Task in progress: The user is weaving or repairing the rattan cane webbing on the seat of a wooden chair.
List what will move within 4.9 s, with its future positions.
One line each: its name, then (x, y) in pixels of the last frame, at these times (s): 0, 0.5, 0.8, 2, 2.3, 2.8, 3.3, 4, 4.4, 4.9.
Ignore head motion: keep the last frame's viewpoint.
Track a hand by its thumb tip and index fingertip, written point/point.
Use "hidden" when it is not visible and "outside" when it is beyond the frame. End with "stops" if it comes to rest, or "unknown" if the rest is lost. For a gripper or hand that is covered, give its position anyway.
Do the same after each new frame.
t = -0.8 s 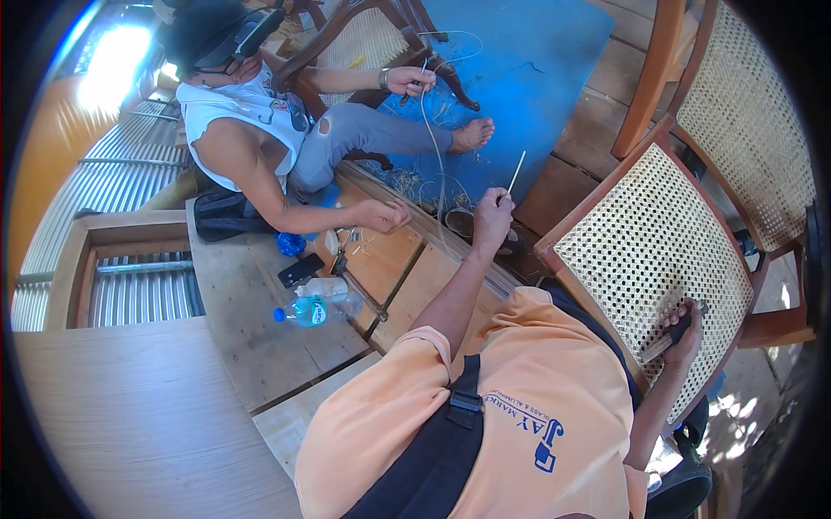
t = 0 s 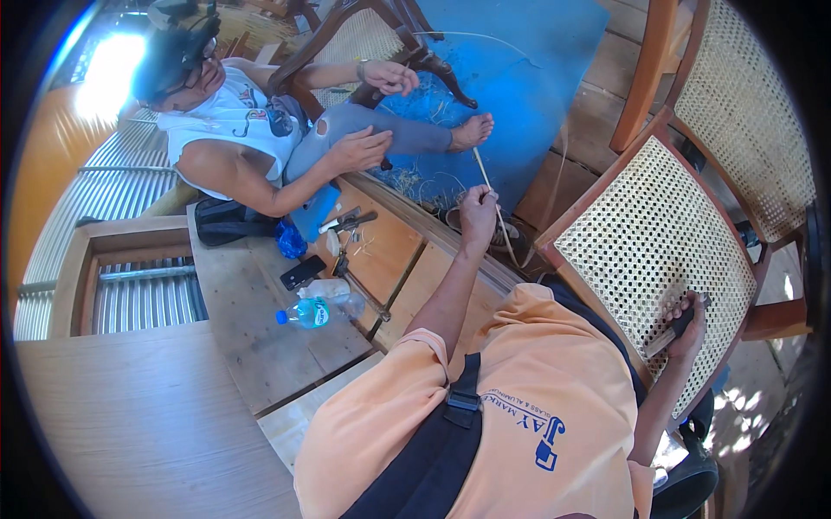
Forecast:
long thin rattan strip: (505, 236) (512, 206) (537, 165) (487, 197) (428, 198) (417, 184) stops
dark-handled knife: (673, 332) (673, 330) (675, 330) (683, 335) (692, 335) (707, 303) (706, 316) stops
left hand: (491, 191)/(491, 188) (501, 182)/(499, 181) (561, 202)/(559, 201) (576, 210)/(572, 208) (471, 224)/(468, 226) (469, 253)/(466, 251) (468, 263)/(464, 258) stops
right hand: (699, 295)/(688, 293) (700, 294)/(688, 292) (699, 296)/(688, 294) (704, 295)/(694, 295) (709, 292)/(700, 298) (694, 265)/(700, 270) (698, 272)/(705, 279) stops

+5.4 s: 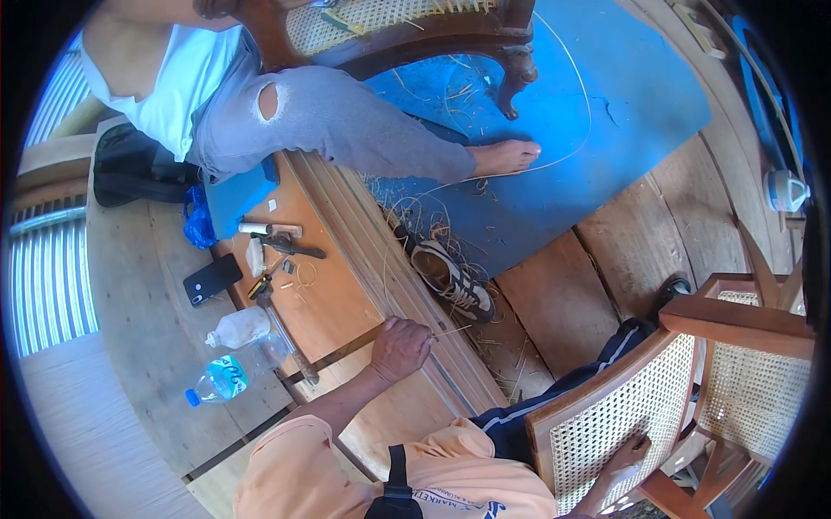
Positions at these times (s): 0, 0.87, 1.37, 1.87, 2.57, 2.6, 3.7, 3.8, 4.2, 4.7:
dark-handled knife: (626, 467) (626, 467) (626, 464) (642, 444) stops
right hand: (640, 433)/(642, 433) (640, 432)/(643, 432) (639, 430)/(642, 431) (649, 412)/(651, 412) (646, 407)/(646, 410) (646, 407)/(645, 410) stops

